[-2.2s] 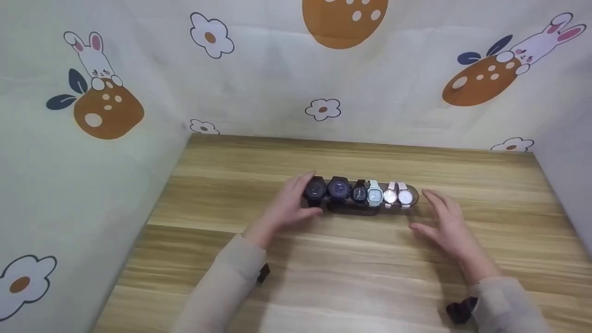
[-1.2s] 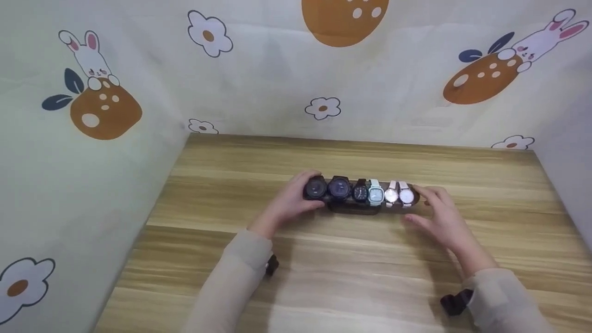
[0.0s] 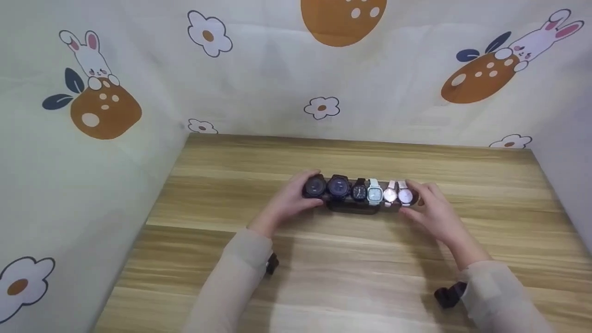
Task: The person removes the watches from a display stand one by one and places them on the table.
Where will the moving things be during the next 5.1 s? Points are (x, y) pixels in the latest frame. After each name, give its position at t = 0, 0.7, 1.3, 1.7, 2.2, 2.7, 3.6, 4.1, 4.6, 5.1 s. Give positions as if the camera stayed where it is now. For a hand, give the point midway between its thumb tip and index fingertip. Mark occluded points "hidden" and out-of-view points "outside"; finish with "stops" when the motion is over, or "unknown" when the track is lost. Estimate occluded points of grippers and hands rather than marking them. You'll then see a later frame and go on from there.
white-strap round watch: (405, 195) (405, 196) (407, 197) (409, 198) (415, 199) (420, 201) (416, 217) (407, 224) (397, 231) (394, 234)
right hand: (401, 199) (399, 198) (402, 200) (405, 201) (409, 201) (412, 204) (409, 220) (406, 228) (399, 235) (398, 237)

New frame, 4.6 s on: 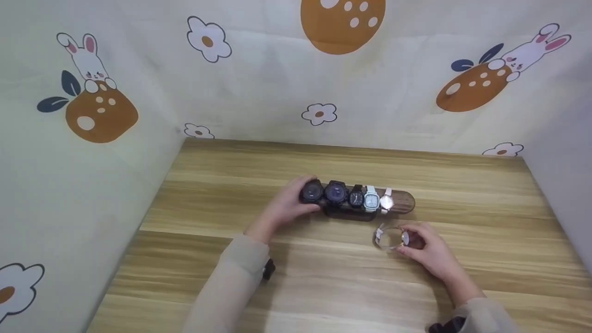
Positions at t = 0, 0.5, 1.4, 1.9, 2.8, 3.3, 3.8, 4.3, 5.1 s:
right hand: (396, 241) (394, 244) (391, 249) (392, 246) (401, 233) (401, 228) (406, 221) (404, 215) (392, 211)

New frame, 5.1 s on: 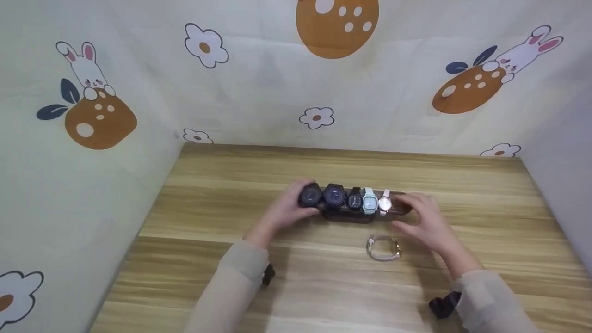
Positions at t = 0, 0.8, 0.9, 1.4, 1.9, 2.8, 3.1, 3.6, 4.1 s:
pale pink rose-gold round watch: (385, 203) (386, 204) (385, 204) (385, 204) (386, 204) (391, 204) (393, 204) (400, 205) (406, 206)
right hand: (391, 213) (382, 211) (381, 211) (380, 208) (378, 207) (383, 207) (386, 207) (394, 208) (400, 209)

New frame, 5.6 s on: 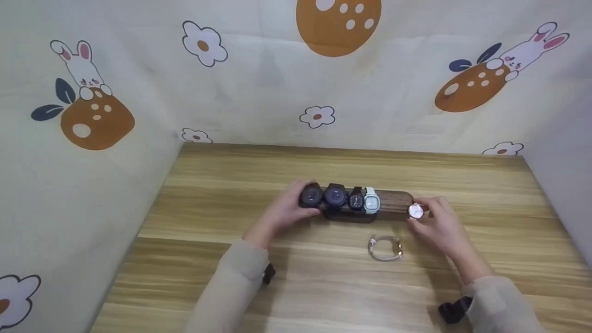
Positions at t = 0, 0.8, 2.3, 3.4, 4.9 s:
pale pink rose-gold round watch: (415, 211) (410, 223) (390, 230) (377, 235) (361, 244)
right hand: (410, 215) (402, 227) (387, 234) (376, 239) (365, 247)

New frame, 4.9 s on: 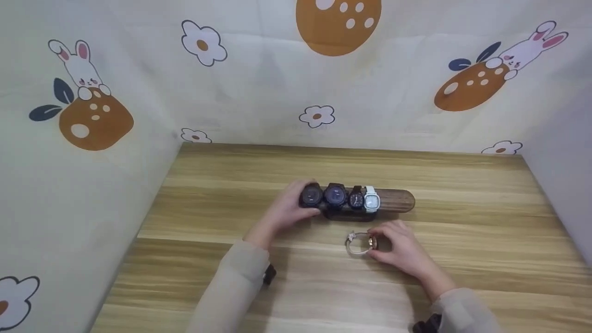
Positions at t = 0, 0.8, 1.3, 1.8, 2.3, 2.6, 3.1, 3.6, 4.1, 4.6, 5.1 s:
right hand: (365, 246) (359, 248) (359, 249) (359, 250) (361, 246) (363, 240) (369, 232) (374, 224) (375, 214) (371, 210) (369, 209)

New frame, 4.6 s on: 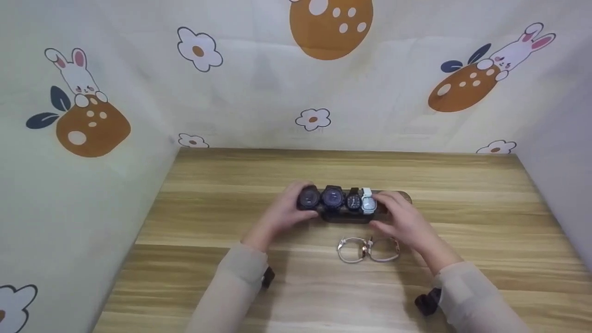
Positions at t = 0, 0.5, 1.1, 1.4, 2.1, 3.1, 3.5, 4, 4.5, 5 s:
pale mint square watch: (368, 203) (369, 203) (369, 203) (369, 204) (370, 203) (372, 203) (374, 203) (378, 202) (382, 203) (388, 203)
right hand: (368, 211) (366, 210) (364, 207) (364, 206) (363, 206) (367, 206) (370, 205) (373, 206) (378, 206) (384, 206)

